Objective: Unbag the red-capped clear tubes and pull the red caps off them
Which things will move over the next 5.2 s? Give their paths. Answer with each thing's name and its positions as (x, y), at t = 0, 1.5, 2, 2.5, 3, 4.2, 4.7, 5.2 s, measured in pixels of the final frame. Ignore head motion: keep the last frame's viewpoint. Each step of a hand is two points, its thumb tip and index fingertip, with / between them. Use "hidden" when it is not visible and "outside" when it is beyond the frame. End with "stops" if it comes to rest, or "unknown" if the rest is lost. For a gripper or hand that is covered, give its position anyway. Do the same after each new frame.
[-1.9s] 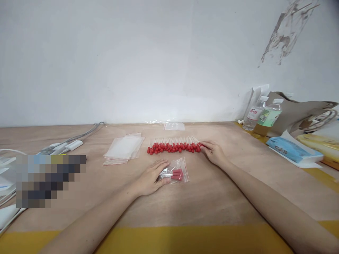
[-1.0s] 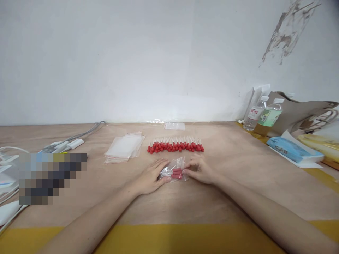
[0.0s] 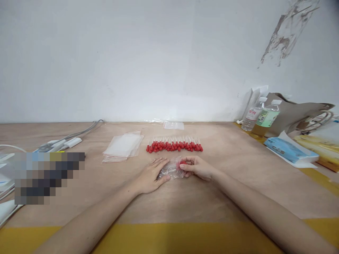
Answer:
clear plastic zip bag: hidden hidden (173, 167) (165, 174) (133, 141) (123, 145) stops
bunch of red-capped tubes: (180, 166) (197, 145) (199, 145) (199, 145) (199, 145) hidden hidden hidden
clear tube: hidden hidden hidden hidden hidden (201, 141) (180, 149) (169, 164)
red cap: hidden hidden hidden hidden hidden (205, 146) (190, 152) (175, 163)
right hand: (180, 168)/(177, 165) (196, 149)/(195, 140) (176, 192)/(168, 176) (182, 186)/(173, 175) (214, 142)/(214, 141) (202, 141)/(202, 147) (194, 152)/(193, 152) (178, 163)/(179, 163)

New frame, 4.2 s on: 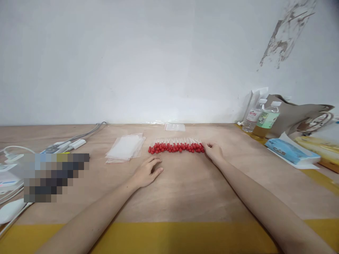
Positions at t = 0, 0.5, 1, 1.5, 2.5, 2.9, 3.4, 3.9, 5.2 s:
clear tube: (202, 143) (182, 150) (171, 164) (172, 165) (172, 167) (173, 168) (164, 157) (166, 158) hidden
red cap: (206, 147) (192, 153) (177, 164) (176, 164) (176, 167) (178, 168) (186, 156) (188, 155) hidden
clear tube: hidden hidden (209, 143) (209, 143) (209, 143) (209, 143) (209, 143) (209, 143) (170, 165)
red cap: hidden hidden (219, 147) (219, 147) (219, 147) (219, 147) (219, 147) (219, 147) (176, 165)
left hand: (162, 168)/(163, 162) (162, 166)/(162, 151) (174, 164)/(173, 165) (174, 165)/(174, 165) (174, 167)/(173, 169) (173, 168)/(173, 170) (160, 161)/(162, 161) (166, 163)/(167, 161) (171, 166)/(173, 163)
right hand: (203, 143)/(203, 148) (195, 153)/(194, 153) (180, 164)/(180, 163) (177, 166)/(176, 164) (177, 168)/(178, 167) (178, 169)/(180, 169) (188, 158)/(184, 156) (187, 157)/(188, 158) (177, 166)/(175, 164)

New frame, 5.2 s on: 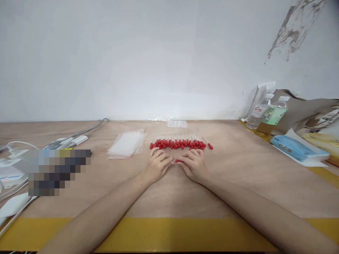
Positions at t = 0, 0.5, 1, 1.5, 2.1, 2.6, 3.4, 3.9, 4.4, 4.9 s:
clear tube: (172, 162) (173, 163) (175, 167) (176, 166) (164, 150) (169, 154) hidden hidden hidden hidden
red cap: (178, 162) (177, 164) (180, 167) (184, 167) (200, 147) (194, 150) stops
clear tube: (206, 140) (206, 140) (206, 140) (206, 140) (206, 140) (206, 140) (205, 140) (176, 156) (175, 161) (176, 165)
red cap: (210, 146) (210, 146) (210, 146) (210, 146) (210, 146) (210, 146) (210, 144) (184, 157) (179, 162) (182, 165)
left hand: (172, 162)/(175, 160) (173, 163)/(170, 165) (174, 166)/(171, 167) (170, 165)/(168, 166) (159, 156)/(164, 153) (168, 158)/(170, 154) (181, 164)/(184, 158) (171, 157)/(175, 151) (174, 161)/(175, 162) (175, 164)/(176, 165)
right hand: (179, 162)/(177, 160) (178, 165)/(176, 162) (180, 168)/(181, 168) (185, 166)/(186, 168) (199, 148)/(198, 147) (195, 150)/(196, 153) (210, 144)/(211, 146) (187, 158)/(185, 157) (180, 163)/(179, 162) (181, 166)/(182, 167)

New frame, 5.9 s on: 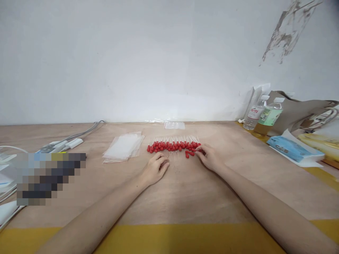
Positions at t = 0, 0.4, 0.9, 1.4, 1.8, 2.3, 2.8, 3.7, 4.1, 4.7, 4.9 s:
clear tube: hidden hidden (202, 141) (195, 134) (170, 160) (170, 166) (172, 168) (166, 157) (175, 155) (179, 160) hidden
red cap: hidden hidden (207, 144) (202, 141) (177, 161) (179, 165) (176, 169) (198, 147) (199, 150) (196, 154) (196, 154)
clear tube: hidden hidden hidden hidden hidden hidden hidden hidden hidden (202, 141) (194, 142)
left hand: (168, 164)/(170, 161) (171, 168)/(172, 161) (171, 169)/(173, 163) (171, 170)/(175, 160) (168, 164)/(173, 159) (171, 167)/(172, 165) (173, 170)/(170, 170) (162, 161)/(166, 158) (168, 161)/(174, 157) (179, 162)/(181, 162) (177, 160)/(179, 158)
right hand: (197, 151)/(196, 152) (198, 152)/(193, 152) (205, 145)/(205, 144) (204, 143)/(203, 144) (183, 162)/(180, 161) (176, 169)/(175, 163) (177, 170)/(176, 168) (199, 151)/(195, 148) (198, 153)/(198, 152) (206, 145)/(207, 145) (200, 146)/(200, 145)

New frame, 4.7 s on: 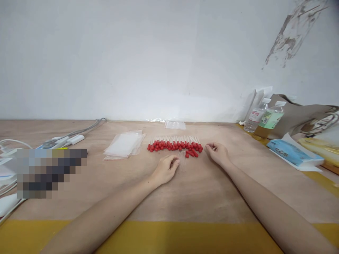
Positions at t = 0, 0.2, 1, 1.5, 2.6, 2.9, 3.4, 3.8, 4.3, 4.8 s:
clear tube: (202, 142) (194, 143) (174, 157) (172, 163) (171, 155) (177, 159) (178, 162) hidden hidden hidden
red cap: (208, 146) (203, 145) (181, 157) (177, 164) (201, 149) (200, 152) (199, 153) (199, 153) (199, 153) hidden
clear tube: hidden hidden hidden hidden hidden hidden hidden (201, 142) (202, 134) (176, 153)
red cap: hidden hidden hidden hidden hidden hidden hidden (204, 147) (205, 142) (184, 156)
left hand: (179, 161)/(180, 162) (177, 159)/(179, 158) (172, 158)/(176, 155) (173, 163)/(173, 163) (168, 160)/(172, 158) (180, 169)/(179, 159) (184, 173)/(181, 160) (186, 173)/(181, 158) (173, 156)/(171, 153) (171, 159)/(174, 151)
right hand: (206, 145)/(207, 146) (200, 147)/(200, 145) (187, 159)/(183, 157) (177, 164)/(175, 163) (202, 152)/(200, 148) (201, 153)/(200, 152) (204, 149)/(203, 149) (202, 146)/(202, 149) (207, 143)/(206, 144) (189, 157)/(187, 157)

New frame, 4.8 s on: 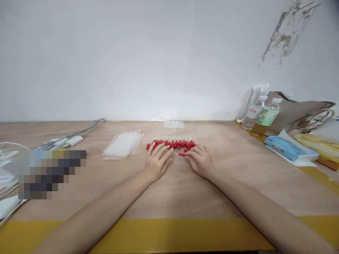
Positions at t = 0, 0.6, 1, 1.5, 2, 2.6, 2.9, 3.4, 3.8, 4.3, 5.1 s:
clear tube: (174, 152) (171, 162) (171, 163) (172, 164) (172, 164) (167, 153) (169, 157) (172, 160) (172, 160) (172, 160) hidden
red cap: (182, 155) (177, 162) (178, 163) (178, 163) (180, 163) (199, 148) (191, 156) (191, 156) (191, 156) (191, 156) hidden
clear tube: hidden hidden hidden hidden hidden hidden hidden hidden (197, 142) (196, 133) (171, 162)
red cap: hidden hidden hidden hidden hidden hidden hidden hidden (199, 148) (199, 142) (180, 163)
left hand: (169, 158)/(173, 150) (171, 162)/(172, 161) (170, 165)/(170, 167) (171, 163)/(166, 172) (169, 163)/(168, 172) (164, 156)/(167, 153) (166, 158)/(168, 158) (172, 168)/(172, 158) (169, 169)/(172, 156) (169, 163)/(171, 154) (169, 161)/(170, 162)
right hand: (187, 156)/(185, 156) (177, 162)/(176, 160) (177, 164)/(176, 163) (180, 162)/(177, 162) (184, 162)/(178, 162) (197, 149)/(195, 146) (192, 157)/(193, 158) (197, 150)/(195, 150) (199, 146)/(201, 150) (200, 144)/(201, 147) (176, 165)/(176, 158)

